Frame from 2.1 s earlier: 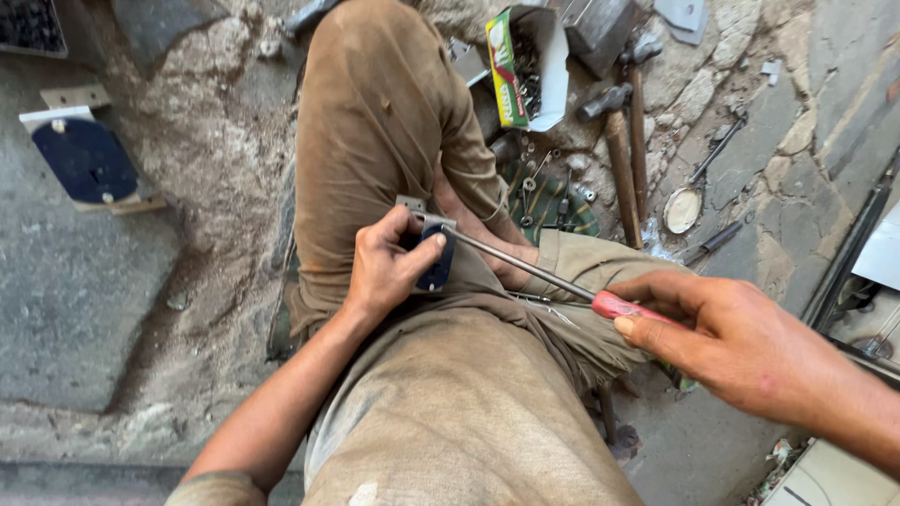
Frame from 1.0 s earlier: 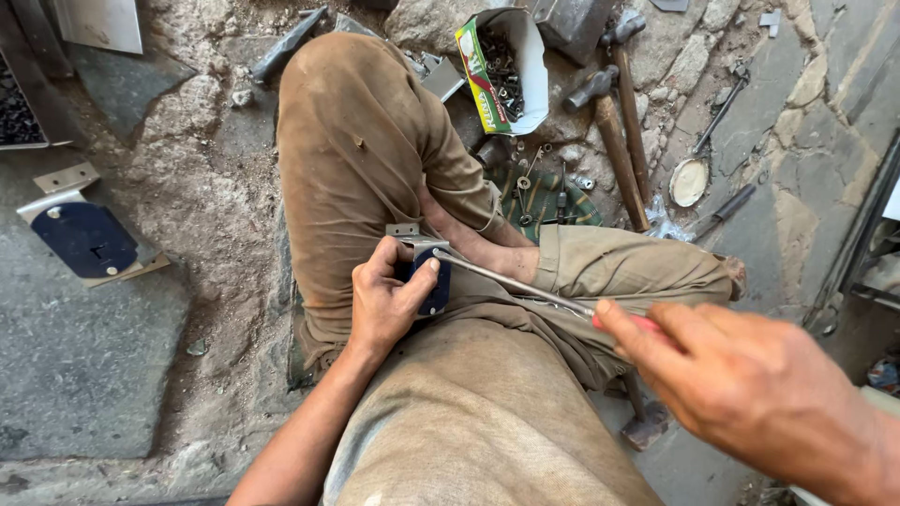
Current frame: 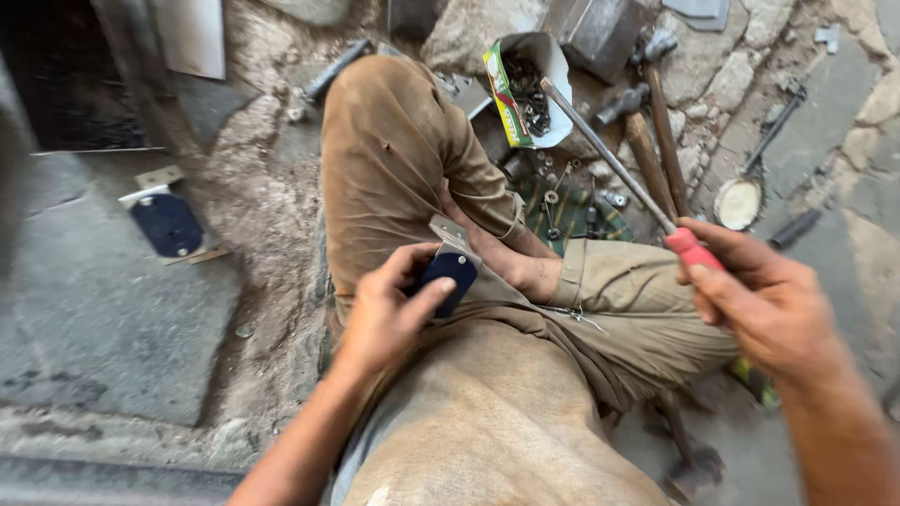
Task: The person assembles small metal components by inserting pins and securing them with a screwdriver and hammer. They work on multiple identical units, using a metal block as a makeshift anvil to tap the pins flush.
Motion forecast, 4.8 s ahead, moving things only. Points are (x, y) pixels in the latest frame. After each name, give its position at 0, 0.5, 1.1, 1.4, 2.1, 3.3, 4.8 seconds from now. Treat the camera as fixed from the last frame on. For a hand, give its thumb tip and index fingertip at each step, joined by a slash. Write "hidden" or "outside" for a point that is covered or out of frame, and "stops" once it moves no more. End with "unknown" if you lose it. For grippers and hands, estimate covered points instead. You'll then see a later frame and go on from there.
red-handled screwdriver: (644, 200) (631, 268) (639, 313) (638, 341) (594, 307) (573, 300) (526, 200)
dark blue lock unit with brackets: (446, 278) (468, 291) (469, 299) (472, 291) (473, 280) (461, 280) (108, 314)
left hand: (452, 280)/(442, 246) (484, 293)/(473, 233) (477, 294)/(463, 283) (478, 282)/(462, 278) (481, 268)/(462, 268) (470, 272)/(452, 274) (63, 324)/(27, 334)
right hand: (706, 274)/(690, 232) (644, 307)/(631, 274) (658, 348)/(665, 306) (676, 374)/(664, 342) (681, 372)/(639, 326) (690, 364)/(638, 324) (583, 231)/(568, 201)

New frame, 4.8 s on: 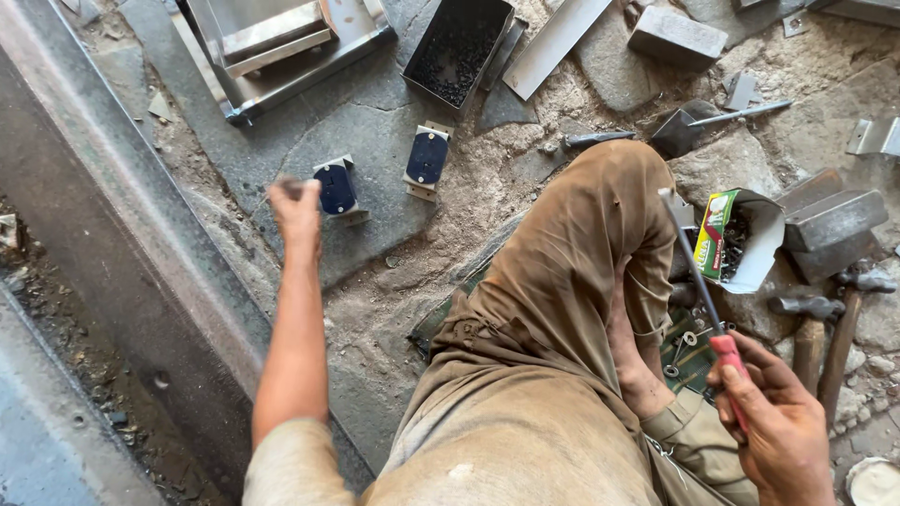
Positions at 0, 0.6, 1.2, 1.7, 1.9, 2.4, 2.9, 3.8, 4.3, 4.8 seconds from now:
red-handled screwdriver: (706, 299) (734, 318) (615, 323) (597, 264) stops
dark blue lock unit with brackets: (426, 157) (450, 178) (504, 308) (526, 298) (549, 304) (621, 323) (644, 323) (630, 328) (602, 317) (604, 318)
bent metal bracket: (435, 129) (455, 149) (503, 186) (503, 186) (503, 186) (513, 190) (508, 179) (588, 319) (579, 318) (580, 320)
left hand: (313, 178)/(292, 170) (451, 169)/(444, 149) (500, 298)/(500, 278) (522, 296)/(519, 278) (539, 306)/(534, 284) (499, 210)/(512, 182) (494, 204)/(528, 183) (586, 315)/(600, 298) (581, 302)/(586, 301) (584, 301)/(588, 298)
right hand: (731, 370)/(729, 339) (742, 398)/(757, 356) (628, 386)/(641, 349) (536, 287)/(536, 259) (556, 293)/(557, 270) (636, 311)/(657, 287) (654, 330)/(675, 313) (615, 330)/(620, 305) (593, 319)/(599, 296) (591, 320)/(599, 285)

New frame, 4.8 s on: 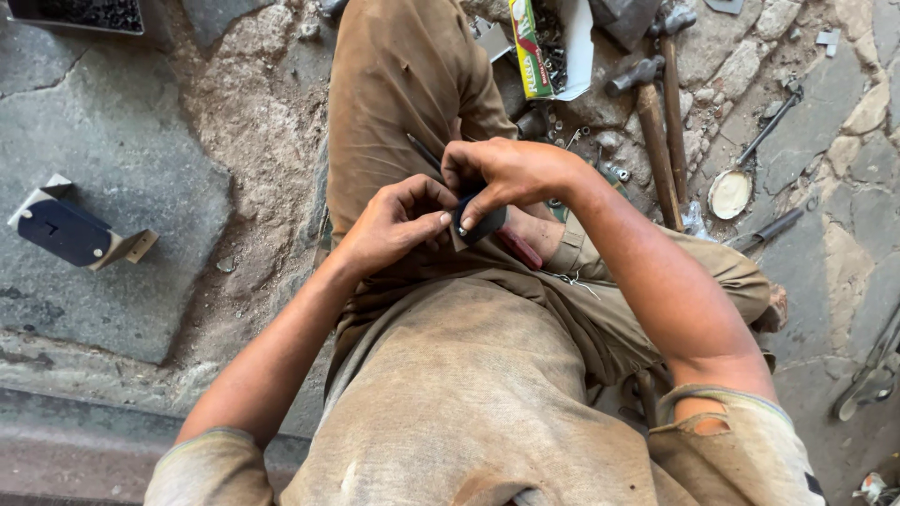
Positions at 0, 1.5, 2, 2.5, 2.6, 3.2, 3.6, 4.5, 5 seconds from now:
dark blue lock unit with brackets: (480, 218) (492, 197) (490, 197) (495, 204) (497, 206) (479, 211) (491, 212) (439, 235) (435, 248)
bent metal bracket: (457, 236) (461, 234) (459, 236) (464, 240) (466, 236) (451, 234) (469, 248) (471, 238) (477, 231)
small silver screw: hidden hidden hidden hidden (478, 233) (461, 230) (476, 239) (471, 222) (471, 215)
left hand: (450, 217)/(452, 208) (461, 210)/(456, 201) (463, 206)/(455, 206) (468, 227)/(471, 199) (467, 233)/(475, 202) (453, 224)/(456, 198) (470, 226)/(461, 194) (461, 277)/(450, 274) (451, 260)/(433, 230)
right hand: (467, 231)/(457, 184) (475, 239)/(479, 218) (481, 239)/(479, 222) (479, 239)/(485, 222) (480, 242)/(487, 227) (515, 226)/(509, 201) (503, 228)/(506, 177) (481, 227)/(463, 214) (485, 220)/(478, 211)

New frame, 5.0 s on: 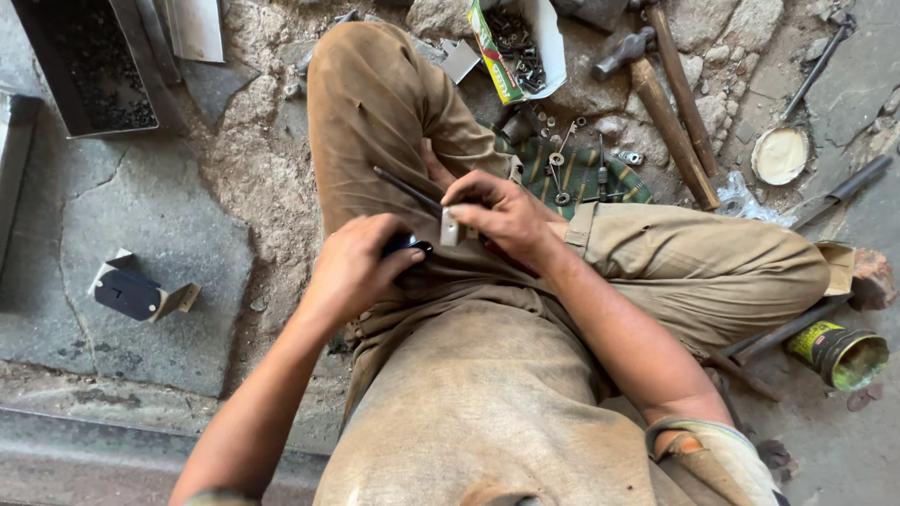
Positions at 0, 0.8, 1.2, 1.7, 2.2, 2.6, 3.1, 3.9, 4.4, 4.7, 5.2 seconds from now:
dark blue lock unit with brackets: (404, 249) (450, 284) (448, 262) (458, 258) (458, 259) (463, 259) stops
bent metal bracket: (450, 228) (470, 258) (462, 209) (461, 212) (464, 215) (465, 213) stops
small silver screw: (436, 213) (433, 202) (487, 202) (484, 226) (488, 232) (491, 234) stops
left hand: (418, 258)/(401, 233) (459, 261)/(454, 230) (446, 239)/(441, 229) (453, 236)/(452, 230) (458, 237)/(457, 229) (460, 235)/(460, 229) (460, 237)/(457, 229) (465, 236)/(463, 227) stops
right hand: (452, 216)/(445, 208) (440, 206)/(436, 196) (495, 204)/(490, 198) (498, 226)/(489, 223) (501, 232)/(490, 228) (504, 235)/(492, 230) stops

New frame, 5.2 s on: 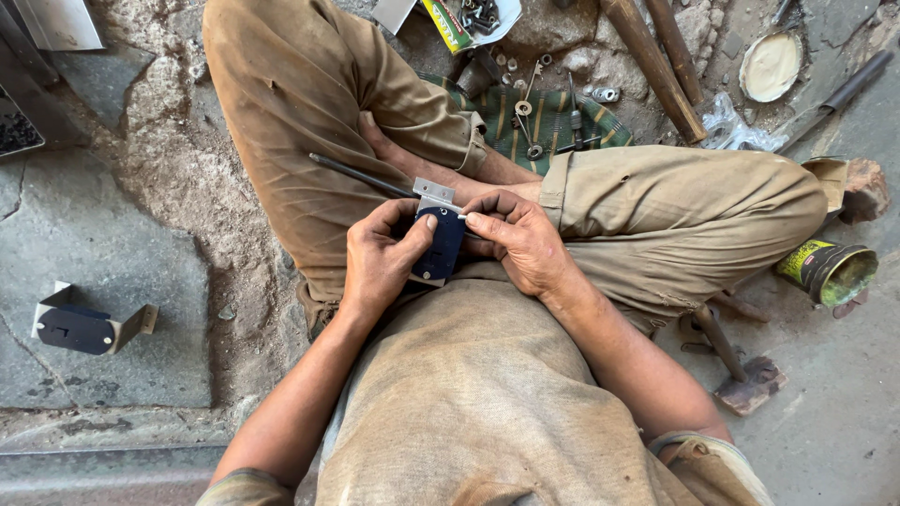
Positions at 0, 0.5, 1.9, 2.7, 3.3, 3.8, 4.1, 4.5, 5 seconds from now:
red-handled screwdriver: (373, 181) (373, 181) (373, 181) (373, 181) (373, 181) (414, 202) (423, 212) (455, 196) (541, 230)
dark blue lock unit with brackets: (437, 245) (433, 246) (433, 241) (430, 241) (424, 243) (363, 248) (388, 250) (395, 245) (403, 254)
bent metal bracket: (435, 194) (427, 194) (421, 192) (417, 193) (402, 191) (351, 194) (371, 199) (381, 185) (389, 199)
small silver screw: (461, 216) (441, 214) hidden hidden hidden (357, 217) (387, 221) (396, 213) (403, 224)
left hand: (431, 219)/(430, 206) (426, 215)/(426, 209) (422, 224)/(424, 212) (421, 223)/(422, 211) (423, 228)/(417, 218) (348, 229)/(348, 221) (390, 235)/(379, 222) (396, 232)/(388, 219) (403, 236)/(397, 223)
right hand: (475, 217)/(466, 211) (450, 224)/(452, 202) (437, 221)/(444, 200) (433, 221)/(444, 203) (431, 224)/(446, 219) (472, 248)/(486, 218) (466, 240)/(476, 212) (496, 224)/(513, 197) (566, 281)/(579, 240)

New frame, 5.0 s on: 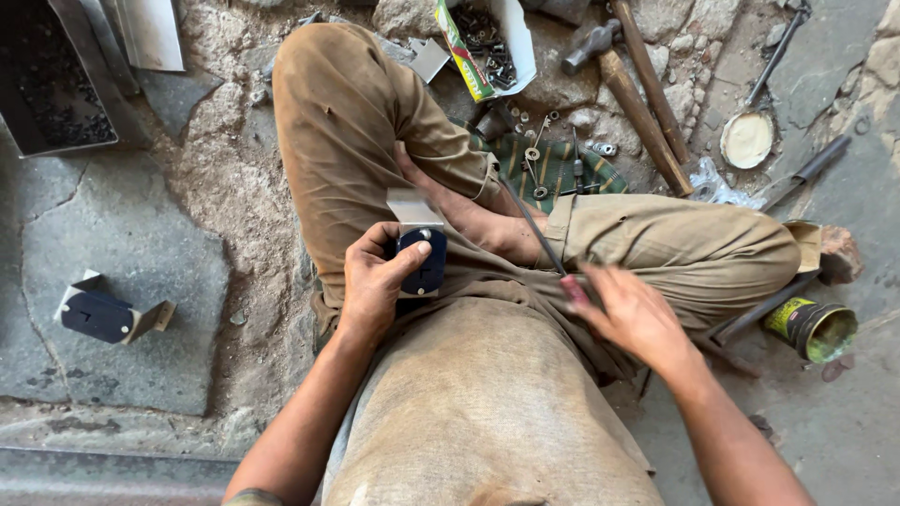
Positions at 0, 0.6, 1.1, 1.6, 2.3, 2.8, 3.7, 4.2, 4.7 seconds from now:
dark blue lock unit with brackets: (422, 261) (419, 259) (422, 255) (419, 256) (411, 254) (414, 239) (408, 246) (408, 236) (430, 265)
bent metal bracket: (413, 209) (402, 211) (409, 210) (409, 212) (375, 207) (370, 211) (403, 209) (465, 165) (425, 212)
small silver screw: (425, 233) (433, 229) (440, 225) (464, 223) hidden hidden hidden (468, 232) hidden
left hand: (424, 244)/(418, 233) (413, 237)/(414, 233) (411, 234)/(413, 232) (400, 227)/(407, 235) (357, 215)/(369, 224) (372, 216)/(376, 235) (358, 216)/(371, 217) (400, 242)/(367, 216) (421, 255)/(415, 236)
right hand: (570, 300)/(583, 263) (427, 238)/(424, 219) (444, 234)/(449, 221) (465, 232)/(470, 216) (436, 258)/(432, 245) (438, 254)/(431, 232) (434, 243)/(427, 217) (479, 197)/(482, 169) (459, 234)/(448, 222)

